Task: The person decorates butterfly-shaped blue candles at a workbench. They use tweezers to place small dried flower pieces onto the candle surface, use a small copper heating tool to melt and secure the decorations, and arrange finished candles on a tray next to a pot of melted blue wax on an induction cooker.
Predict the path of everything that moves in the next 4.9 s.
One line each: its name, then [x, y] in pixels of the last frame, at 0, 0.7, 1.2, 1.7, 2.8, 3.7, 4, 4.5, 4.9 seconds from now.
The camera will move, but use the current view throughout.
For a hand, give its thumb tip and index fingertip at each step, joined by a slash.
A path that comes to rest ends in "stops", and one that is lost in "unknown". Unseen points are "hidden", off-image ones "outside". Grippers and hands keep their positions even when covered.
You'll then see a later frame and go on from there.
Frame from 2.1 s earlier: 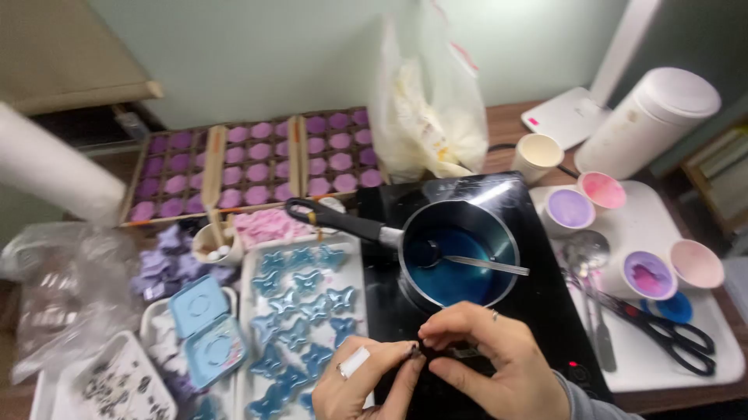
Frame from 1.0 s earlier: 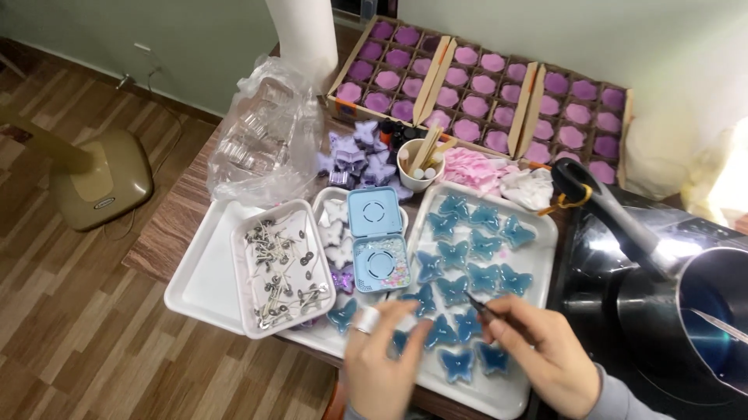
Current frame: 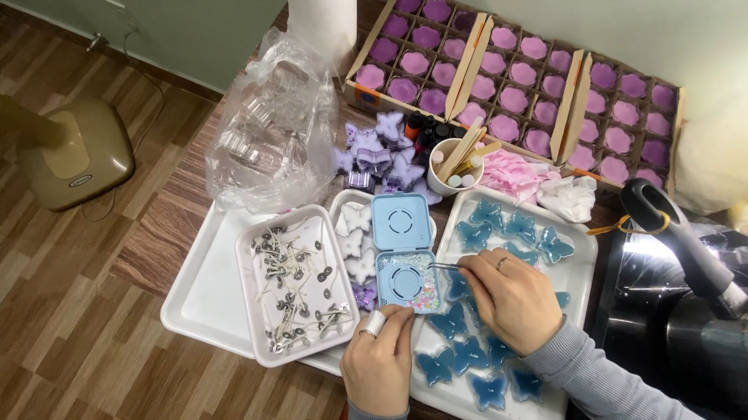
dark metal tweezers: [451, 267] [450, 264] [452, 260] [451, 259] [524, 347] [537, 368] stops
left hand: [410, 319]/[406, 311] [408, 317]/[406, 308] [410, 319]/[406, 307] [411, 319]/[407, 309] [424, 323]/[415, 309] [457, 342]/[450, 324] stops
right hand: [466, 274]/[464, 266] [465, 271]/[462, 264] [463, 269]/[461, 257] [467, 267]/[464, 259] [536, 352]/[532, 341] [552, 374]/[537, 360] stops

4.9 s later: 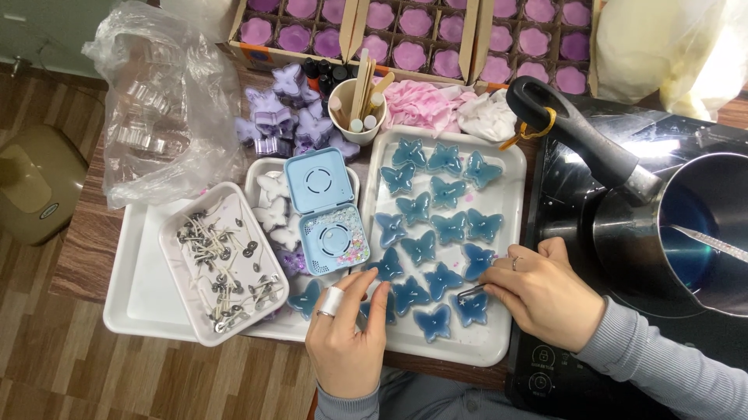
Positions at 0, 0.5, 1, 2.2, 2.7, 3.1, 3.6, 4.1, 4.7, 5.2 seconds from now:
dark metal tweezers: [476, 289] [476, 260] [487, 297] [479, 289] [383, 235] [372, 219] [367, 219] [372, 218] [428, 244] [491, 290]
left hand: [382, 287]/[370, 273] [380, 290]/[367, 275] [381, 289]/[368, 275] [382, 290]/[371, 276] [375, 291]/[363, 280] [370, 288]/[357, 277] [364, 283]/[352, 272] [362, 284]/[349, 273] [368, 287]/[355, 274] [401, 289]/[391, 273]
right hand: [489, 293]/[478, 281] [499, 264]/[490, 259] [502, 307]/[490, 293] [498, 294]/[485, 282] [401, 237]/[395, 230] [390, 227]/[386, 215] [384, 225]/[379, 214] [387, 220]/[385, 214] [441, 243]/[436, 236] [502, 289]/[494, 280]

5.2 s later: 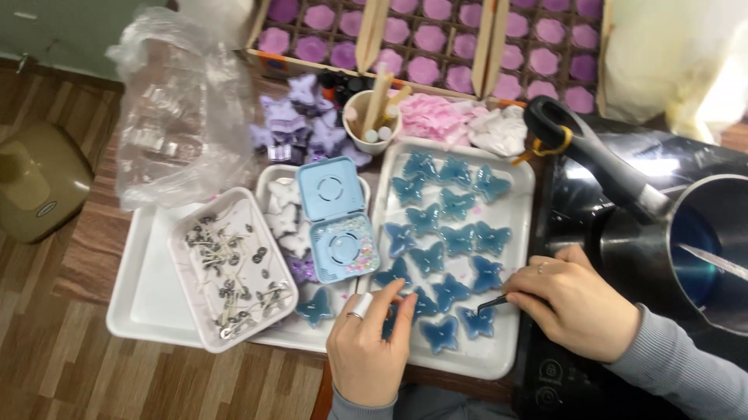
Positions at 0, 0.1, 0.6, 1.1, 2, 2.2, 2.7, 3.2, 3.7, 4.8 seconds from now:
dark metal tweezers: [497, 301] [497, 304] [488, 305] [490, 305] [501, 305] [505, 305] [507, 310] [506, 310] [510, 307] [516, 302]
left hand: [410, 298]/[400, 282] [410, 299]/[400, 283] [408, 297]/[398, 281] [407, 298]/[396, 281] [454, 329]/[451, 306] [471, 329]/[466, 307] [474, 324]/[469, 311] [474, 324]/[468, 316] [480, 334]/[467, 308] [470, 336]/[462, 301]
right hand: [508, 301]/[500, 291] [506, 303]/[500, 296] [497, 306]/[492, 302] [500, 309]/[494, 301] [516, 307]/[510, 304] [516, 305]/[509, 303] [511, 310]/[506, 303] [513, 311]/[508, 304] [517, 308]/[513, 301] [527, 304]/[520, 297]

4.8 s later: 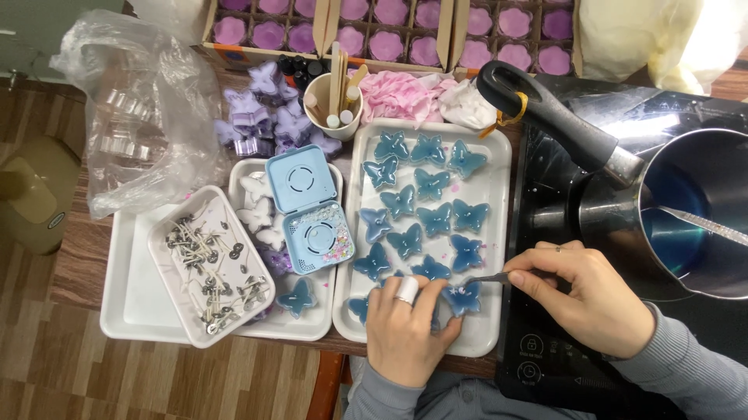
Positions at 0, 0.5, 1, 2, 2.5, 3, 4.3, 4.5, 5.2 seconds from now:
dark metal tweezers: [497, 278] [459, 258] [446, 265] [440, 274] [437, 276] [415, 260] [342, 213] stops
blue butterfly candle: [462, 299] [405, 273] [396, 274] [399, 275] [397, 277] [359, 288] [283, 277] stops
left hand: [453, 316]/[442, 282] [410, 296]/[377, 262] [405, 299]/[365, 267] [404, 299]/[364, 265] [404, 298]/[364, 267] [366, 308]/[322, 284] [301, 293]/[252, 282] stops
right hand: [507, 280]/[502, 273] [477, 263]/[469, 253] [463, 270]/[457, 258] [462, 280]/[457, 269] [461, 283]/[456, 272] [440, 264]/[431, 250] [361, 216]/[352, 207] stops

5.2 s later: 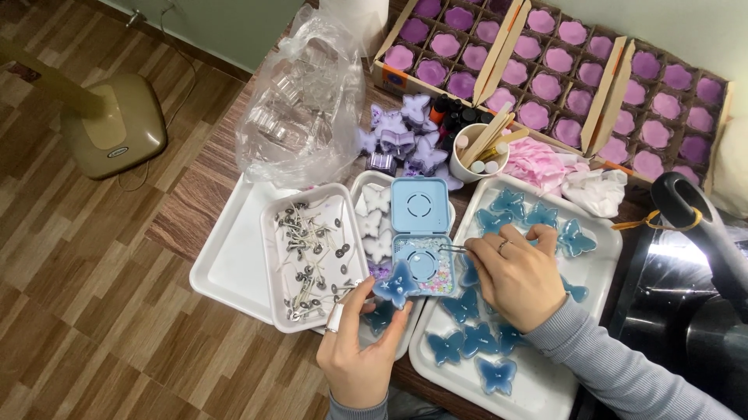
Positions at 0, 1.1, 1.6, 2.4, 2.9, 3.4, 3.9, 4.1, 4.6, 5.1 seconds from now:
dark metal tweezers: [456, 249] [457, 247] [457, 245] [452, 242] [474, 242] [484, 279] [484, 280] [489, 267] [469, 253] [465, 250]
blue butterfly candle: [396, 286] [397, 285] [399, 285] [400, 286] [404, 283] [431, 291] [436, 295] [423, 290] [401, 282] [401, 279]
left hand: [402, 307]/[367, 279] [403, 307]/[369, 280] [404, 307]/[370, 280] [405, 307]/[371, 281] [407, 305]/[373, 279] [435, 313]/[401, 281] [440, 314]/[409, 282] [425, 313]/[397, 283] [403, 305]/[372, 276] [406, 299]/[373, 273]
right hand: [472, 258]/[470, 248] [476, 255]/[472, 246] [478, 255]/[472, 244] [479, 259]/[466, 244] [490, 249]/[486, 243] [503, 286]/[498, 277] [504, 289]/[498, 280] [511, 277]/[505, 269] [487, 261]/[485, 257] [485, 260]/[479, 254]

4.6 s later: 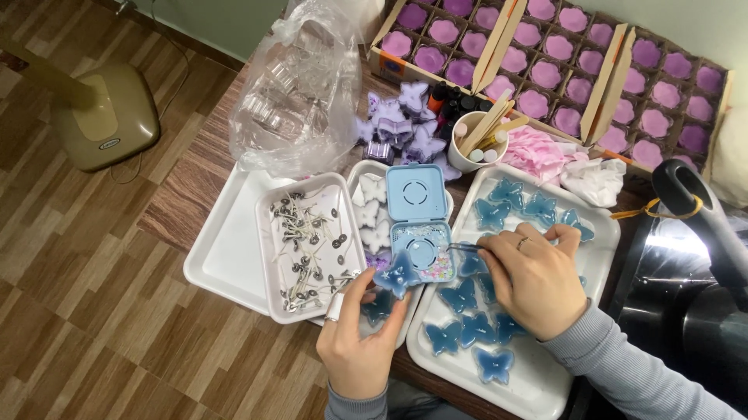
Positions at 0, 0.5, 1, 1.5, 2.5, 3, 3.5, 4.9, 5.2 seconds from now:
dark metal tweezers: [466, 246] [462, 243] [468, 263] [479, 263] [452, 231] [451, 235] [448, 233] [463, 220] [408, 187]
blue butterfly candle: [397, 275] [397, 272] [419, 280] [426, 284] [404, 274] [403, 274] [405, 275] [409, 271] [391, 264]
left hand: [399, 299]/[367, 269] [402, 293]/[368, 267] [424, 299]/[391, 270] [430, 304]/[397, 273] [409, 296]/[375, 269] [409, 296]/[374, 271] [410, 296]/[376, 269] [413, 293]/[381, 265] [395, 286]/[361, 260]
right hand: [485, 254]/[482, 250] [482, 253]/[476, 247] [486, 270]/[482, 264] [496, 267]/[494, 263] [476, 240]/[467, 229] [477, 247]/[467, 239] [479, 245]/[462, 232] [484, 229]/[480, 225] [423, 192]/[422, 189]

